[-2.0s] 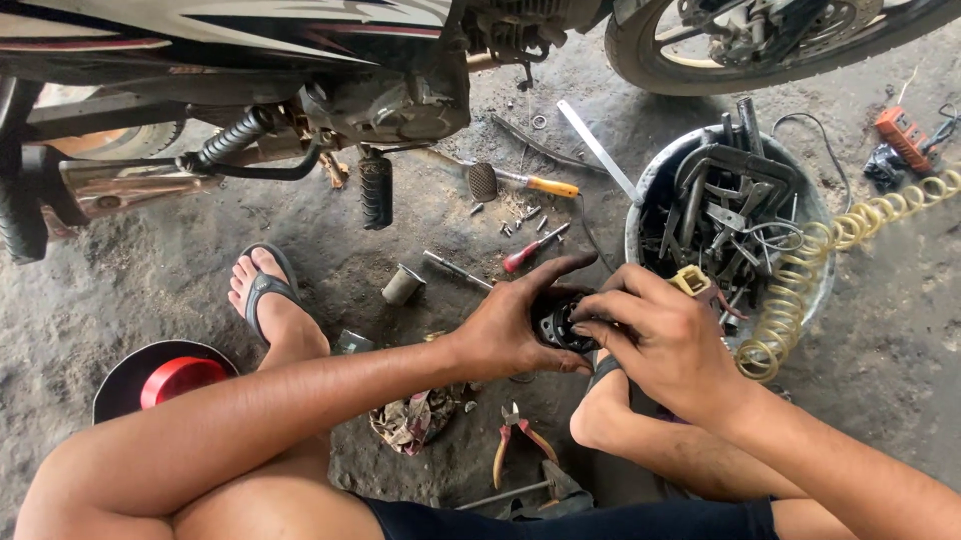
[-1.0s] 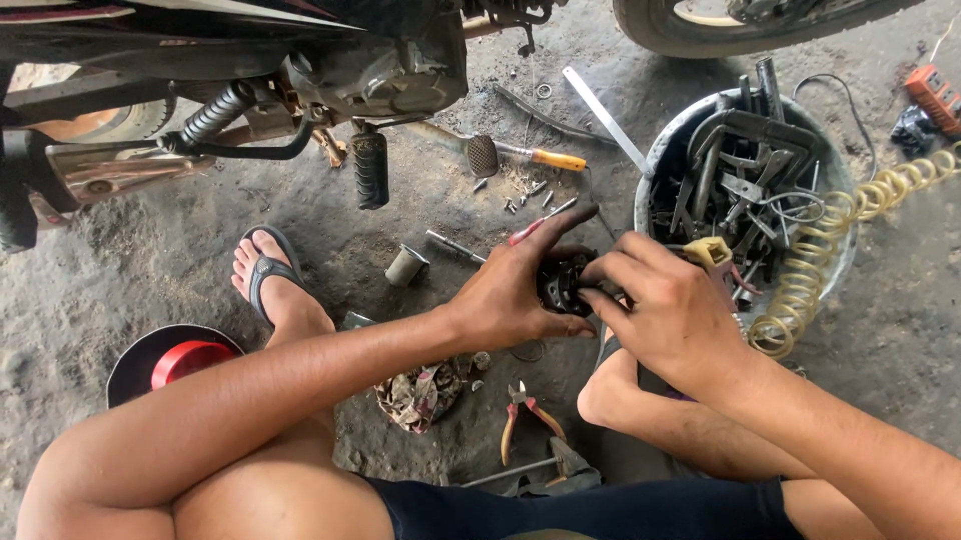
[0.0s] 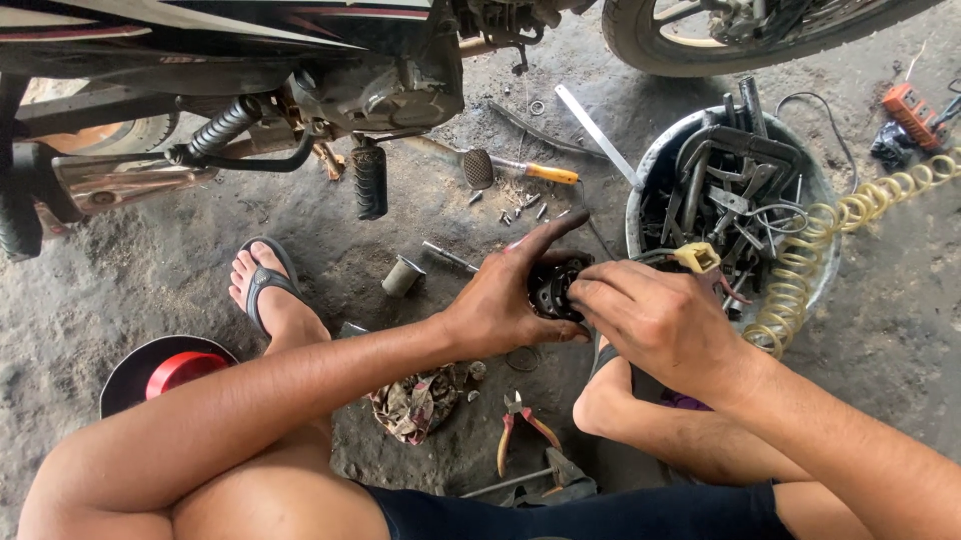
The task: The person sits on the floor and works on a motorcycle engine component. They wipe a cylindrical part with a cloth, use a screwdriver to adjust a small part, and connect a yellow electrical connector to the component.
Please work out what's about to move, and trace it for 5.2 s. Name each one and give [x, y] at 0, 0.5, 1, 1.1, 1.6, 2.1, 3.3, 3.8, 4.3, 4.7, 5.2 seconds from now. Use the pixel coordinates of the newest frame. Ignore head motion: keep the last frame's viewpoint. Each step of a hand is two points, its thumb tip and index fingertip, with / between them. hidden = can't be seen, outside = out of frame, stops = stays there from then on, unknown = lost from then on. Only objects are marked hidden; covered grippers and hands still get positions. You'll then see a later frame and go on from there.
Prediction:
black cylindrical engine component with wire and yellow connector: [560, 288] [557, 281] [557, 264] [559, 251] [576, 227] [566, 243] [597, 251] [597, 248] [591, 244] [595, 245] [606, 252]
left hand: [584, 333]/[590, 211] [583, 327]/[586, 205] [552, 312]/[588, 183] [559, 301]/[591, 171] [581, 270]/[619, 140] [558, 289]/[604, 155] [556, 273]/[596, 238] [562, 281]/[596, 243] [558, 279]/[595, 211] [560, 276]/[593, 210] [567, 287]/[612, 211]
right hand: [582, 297]/[577, 290] [582, 291]/[576, 285] [610, 288]/[580, 260] [607, 276]/[583, 250] [614, 259]/[598, 222] [606, 279]/[581, 242] [604, 286]/[609, 244] [603, 283]/[605, 247] [611, 284]/[610, 238] [612, 293]/[622, 239] [604, 332]/[642, 264]

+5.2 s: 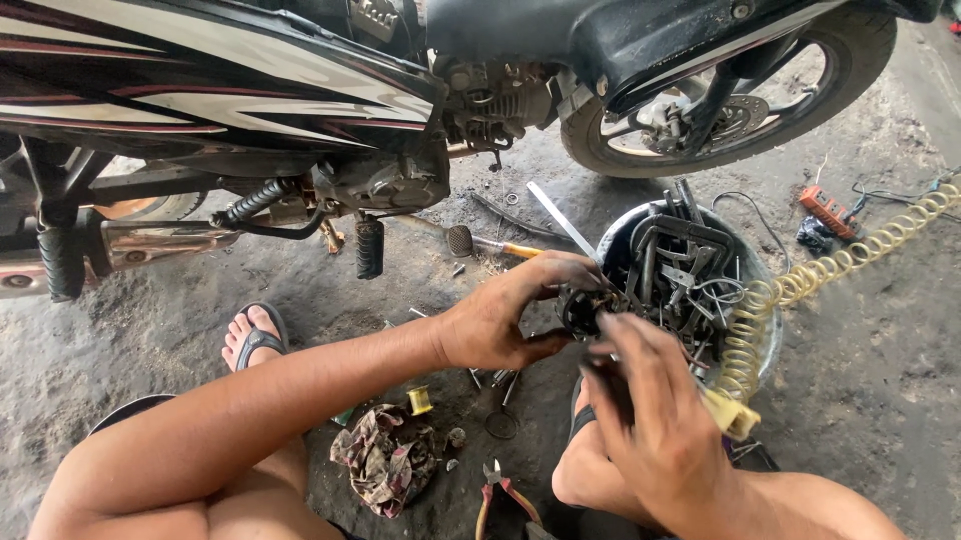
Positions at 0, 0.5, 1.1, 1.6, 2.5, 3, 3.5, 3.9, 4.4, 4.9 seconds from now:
black cylindrical engine component with wire and yellow connector: [586, 312] [583, 322] [583, 310] [561, 297] [568, 309] [578, 302] [579, 296] [575, 295] [575, 304] [582, 312]
left hand: [556, 344]/[587, 280] [544, 352]/[597, 291] [541, 347]/[612, 264] [539, 322]/[588, 256] [541, 329]/[570, 299] [550, 313]/[566, 287] [550, 313]/[561, 299] [543, 312]/[562, 297] [547, 335]/[578, 305] [551, 352]/[579, 321]
right hand: [589, 379]/[612, 319] [692, 358]/[687, 329] [632, 359]/[594, 313] [601, 337]/[570, 299] [581, 341]/[572, 319] [589, 330]/[580, 315] [587, 329]/[582, 314] [588, 330]/[581, 307] [606, 328]/[595, 308] [610, 322]/[601, 312]

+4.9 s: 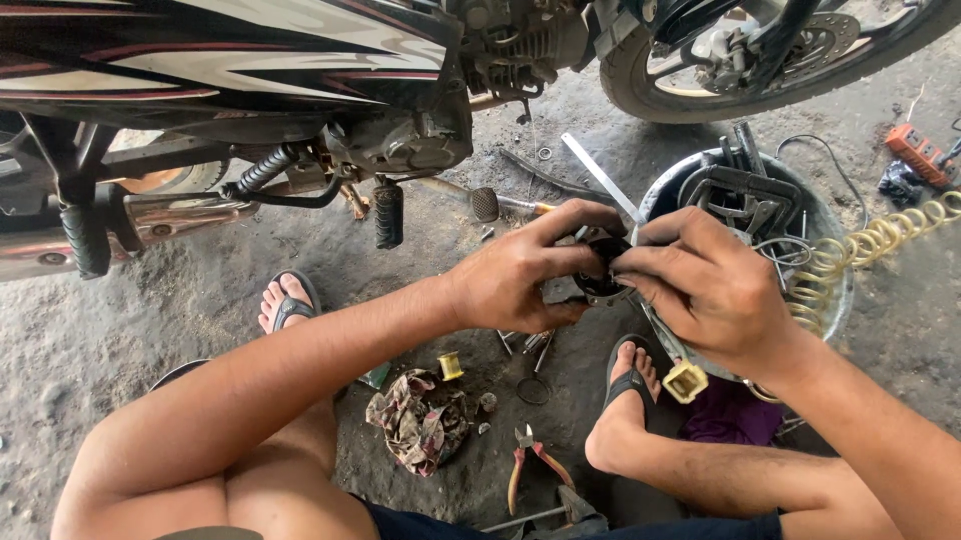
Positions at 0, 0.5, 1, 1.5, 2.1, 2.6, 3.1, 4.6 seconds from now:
black cylindrical engine component with wire and yellow connector: [604, 264] [603, 262] [601, 258] [600, 262] [597, 262] [591, 269] stops
left hand: [569, 307]/[600, 273] [567, 302]/[593, 277] [570, 295]/[598, 265] [569, 299]/[594, 269] [565, 297]/[590, 268] [568, 297]/[577, 275] [568, 282]/[568, 278] [570, 288]/[564, 279]
right hand: [633, 274]/[624, 263] [631, 280]/[618, 264] [625, 285]/[618, 268] [625, 286]/[619, 274] [620, 282]/[613, 272] [617, 283]/[606, 271] [606, 271]/[612, 278] [588, 284]/[596, 275]

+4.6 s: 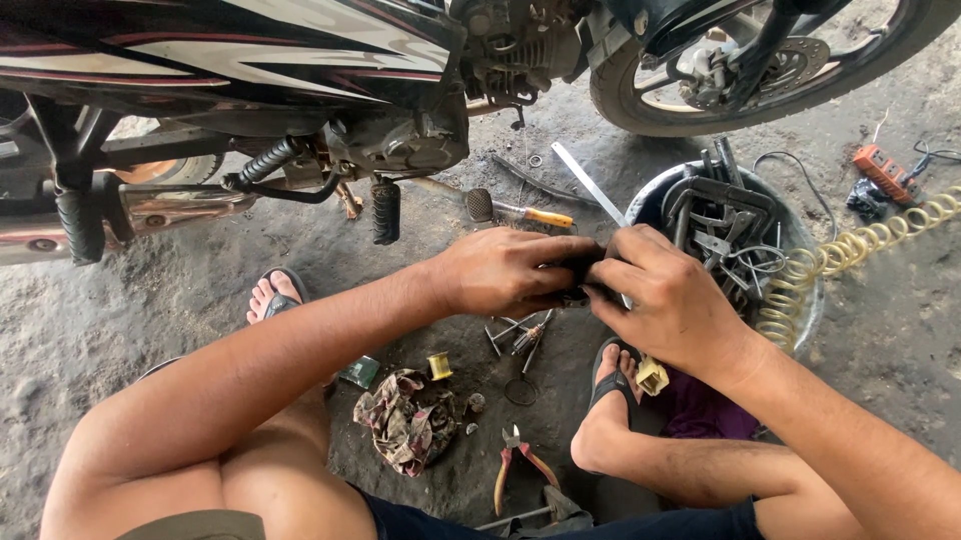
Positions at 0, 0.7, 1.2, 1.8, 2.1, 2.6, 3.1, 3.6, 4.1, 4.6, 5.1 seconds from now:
black cylindrical engine component with wire and yellow connector: [583, 273] [582, 276] [578, 277] [573, 272] [572, 268] [571, 265] [570, 265] [570, 264] [566, 266] stops
right hand: [585, 286]/[593, 277] [599, 309]/[597, 291] [587, 318]/[592, 291] [571, 308]/[588, 288] [573, 303]/[587, 280] [574, 300]/[585, 275] [581, 289]/[586, 278] [577, 285]/[589, 278] [584, 290]/[581, 276] stops

